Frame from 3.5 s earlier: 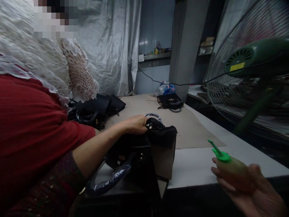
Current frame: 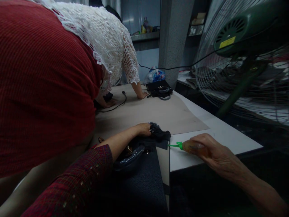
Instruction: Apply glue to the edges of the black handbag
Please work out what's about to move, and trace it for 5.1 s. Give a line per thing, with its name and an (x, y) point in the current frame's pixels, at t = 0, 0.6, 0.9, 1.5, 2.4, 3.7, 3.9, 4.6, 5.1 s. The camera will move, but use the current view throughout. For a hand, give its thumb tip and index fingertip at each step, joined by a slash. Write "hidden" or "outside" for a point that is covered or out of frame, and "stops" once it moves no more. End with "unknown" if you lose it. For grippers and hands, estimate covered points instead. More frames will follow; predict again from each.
glue bottle with green nozzle: (195, 148) (194, 144) (195, 145) (195, 143) (198, 152) (202, 167) (206, 173) (206, 183) (204, 176)
right hand: (194, 148)/(189, 143) (193, 147)/(189, 140) (194, 148)/(189, 142) (195, 145)/(192, 138) (197, 152)/(193, 146) (202, 167)/(198, 161) (205, 172)/(200, 165) (208, 182)/(202, 174) (207, 180)/(201, 170)

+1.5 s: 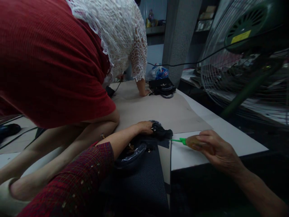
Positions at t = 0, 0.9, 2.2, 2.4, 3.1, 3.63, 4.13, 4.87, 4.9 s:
glue bottle with green nozzle: (198, 143) (201, 153) (205, 168) (209, 174) (208, 184) (207, 177) (203, 160) (210, 191) (211, 191)
right hand: (198, 145)/(195, 138) (199, 152)/(196, 147) (205, 168)/(201, 161) (208, 173)/(203, 166) (211, 184)/(205, 175) (209, 182)/(204, 172) (201, 163)/(201, 155) (209, 190)/(204, 181) (209, 190)/(204, 181)

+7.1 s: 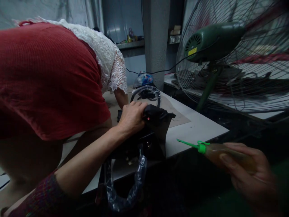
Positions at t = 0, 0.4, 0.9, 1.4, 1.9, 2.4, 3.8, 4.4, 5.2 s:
black handbag with plastic-wrapped handles: (141, 140) (140, 148) (141, 149) (142, 150) (142, 150) (142, 150) (142, 152) (143, 154) (147, 161)
glue bottle with green nozzle: (227, 156) (191, 146) (189, 144) (190, 145) (188, 146) (188, 143) (191, 150) (191, 152) (195, 159)
left hand: (142, 117)/(147, 111) (139, 126)/(145, 119) (138, 125)/(145, 118) (140, 124)/(146, 118) (139, 124)/(145, 118) (139, 125)/(145, 117) (136, 128)/(144, 122) (134, 131)/(144, 126) (135, 141)/(147, 131)
right hand: (222, 156)/(227, 148) (190, 145)/(191, 142) (189, 144)/(188, 140) (187, 143)/(186, 139) (188, 146)/(185, 143) (188, 146)/(186, 140) (192, 153)/(189, 147) (190, 152)/(188, 147) (193, 159)/(191, 152)

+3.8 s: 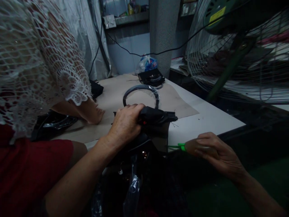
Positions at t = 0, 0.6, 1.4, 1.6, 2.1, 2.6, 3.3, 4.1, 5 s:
black handbag with plastic-wrapped handles: (141, 148) (142, 151) (146, 161) (146, 163) (146, 167) (146, 168) (145, 167) (146, 169) (148, 171)
glue bottle with green nozzle: (199, 148) (199, 150) (204, 158) (202, 159) (203, 162) (202, 163) (201, 159) (202, 160) (204, 161)
left hand: (135, 121)/(144, 114) (133, 125)/(144, 119) (133, 137)/(147, 126) (132, 140)/(146, 128) (132, 145)/(146, 136) (130, 149)/(144, 140) (130, 151)/(145, 141) (131, 153)/(147, 146) (132, 154)/(146, 150)
right hand: (199, 152)/(197, 145) (197, 150)/(196, 145) (200, 158)/(199, 151) (200, 159)/(198, 152) (200, 159)/(197, 154) (198, 159)/(196, 155) (200, 157)/(199, 152) stops

